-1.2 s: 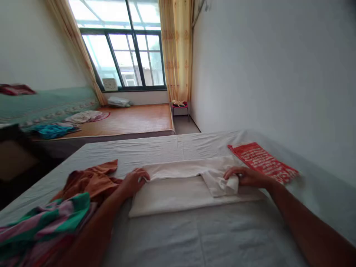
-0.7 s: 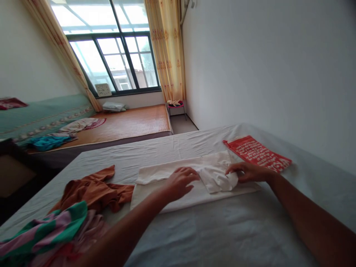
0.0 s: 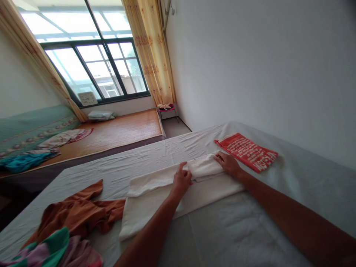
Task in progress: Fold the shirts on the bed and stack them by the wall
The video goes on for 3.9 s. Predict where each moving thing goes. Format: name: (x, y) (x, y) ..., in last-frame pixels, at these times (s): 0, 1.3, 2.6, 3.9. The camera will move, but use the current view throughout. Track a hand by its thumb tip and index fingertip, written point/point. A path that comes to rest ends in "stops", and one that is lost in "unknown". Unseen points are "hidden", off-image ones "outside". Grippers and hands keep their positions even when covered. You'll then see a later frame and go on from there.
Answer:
white shirt: (186, 191) (185, 191) (201, 186) (194, 184)
left hand: (190, 171)/(188, 163) (156, 195)/(153, 183) (179, 180)/(177, 172) (161, 179)/(159, 176)
right hand: (214, 156)/(216, 159) (213, 170)/(210, 160) (215, 169)/(211, 162) (228, 159)/(223, 157)

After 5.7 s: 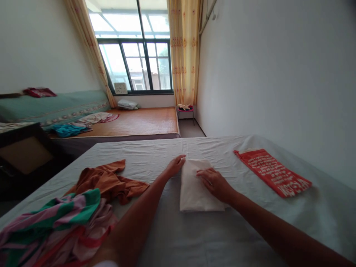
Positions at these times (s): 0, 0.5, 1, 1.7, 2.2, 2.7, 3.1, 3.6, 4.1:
white shirt: (199, 187) (199, 188) (202, 188) (198, 188) (197, 186) (234, 155) (269, 165) (268, 167) (266, 169)
left hand: (185, 159)/(187, 156) (194, 172)/(198, 168) (197, 184)/(199, 174) (192, 185)/(192, 174) (189, 186)/(192, 176) (186, 177)/(188, 169) (186, 178)/(188, 171) (185, 185)/(188, 179) (118, 189)/(118, 189)
right hand: (202, 180)/(196, 177) (206, 177)/(203, 166) (206, 172)/(206, 163) (204, 176)/(203, 167) (205, 177)/(203, 176) (244, 150)/(241, 148) (277, 152)/(278, 149) unknown

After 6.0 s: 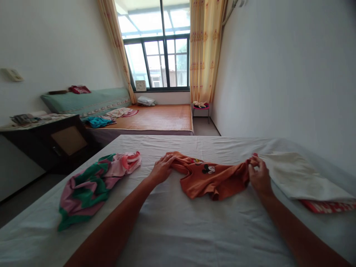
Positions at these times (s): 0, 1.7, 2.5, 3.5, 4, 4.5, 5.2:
orange Mickey Mouse shirt: (211, 178) (185, 197) (193, 191) (203, 183) (205, 191) (210, 191) (206, 170)
left hand: (170, 168)/(177, 157) (163, 166)/(164, 169) (170, 159)/(177, 154) (159, 200)/(164, 201) (170, 167)/(175, 161) (157, 220)/(163, 219) (174, 169)/(174, 160)
right hand: (250, 162)/(251, 155) (229, 176)/(226, 178) (241, 170)/(236, 163) (261, 211)/(253, 212) (271, 237)/(258, 230) (275, 236)/(276, 238) (246, 175)/(247, 166)

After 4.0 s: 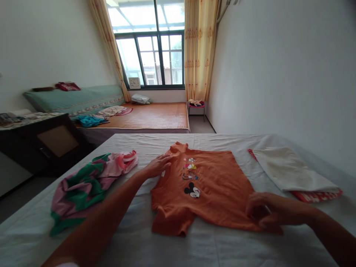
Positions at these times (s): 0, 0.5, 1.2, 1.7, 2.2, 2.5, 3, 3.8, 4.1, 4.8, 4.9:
orange Mickey Mouse shirt: (203, 187) (208, 187) (204, 166) (202, 170) (198, 170) (200, 170) (201, 171) (202, 172) (199, 171) (204, 175) (204, 176)
left hand: (168, 165)/(172, 159) (156, 218)/(162, 217) (172, 167)/(172, 157) (161, 184)/(165, 184) (172, 164)/(170, 166) (171, 166)/(172, 161) (165, 165)/(171, 166) (167, 152)/(168, 154) (176, 147)/(175, 150) (168, 164)/(174, 153) (167, 169)/(173, 158)
right hand: (266, 227)/(254, 220) (270, 225)/(271, 227) (242, 170)/(242, 162) (246, 184)/(243, 183) (197, 166)/(198, 168) (187, 166)/(187, 158) (191, 166)/(188, 169) (209, 152)/(205, 150) (203, 153)/(202, 148) (238, 167)/(232, 170) (238, 170)/(231, 171)

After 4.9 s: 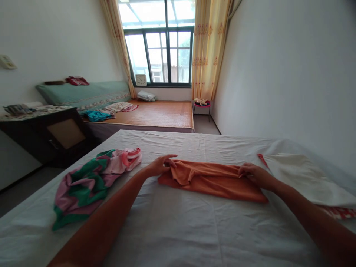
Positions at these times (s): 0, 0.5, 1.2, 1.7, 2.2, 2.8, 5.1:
orange Mickey Mouse shirt: (210, 180) (208, 181) (211, 181) (210, 179) (212, 178) (213, 178) (184, 175)
left hand: (171, 169)/(178, 158) (170, 171)/(174, 174) (181, 170)/(186, 165) (184, 182)/(185, 168) (183, 174)/(186, 170) (187, 177)/(192, 171) (178, 172)/(179, 162)
right hand: (248, 176)/(240, 177) (189, 183)/(184, 182) (189, 176)/(184, 166) (203, 186)/(206, 170) (250, 176)/(245, 169) (243, 180)/(235, 171) (194, 171)/(192, 166)

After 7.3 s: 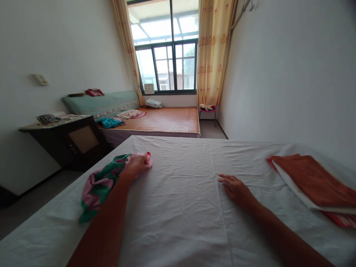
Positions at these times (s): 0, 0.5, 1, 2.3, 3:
pink shirt with red collar: hidden (180, 180) (222, 180) (216, 199) (219, 183)
green and pink striped shirt: (103, 185) (103, 185) (124, 194) (123, 189) (123, 189)
right hand: (225, 185)/(218, 182) (219, 181)/(215, 179) (265, 170)/(267, 168) (238, 174)/(238, 173) (287, 229)/(272, 214)

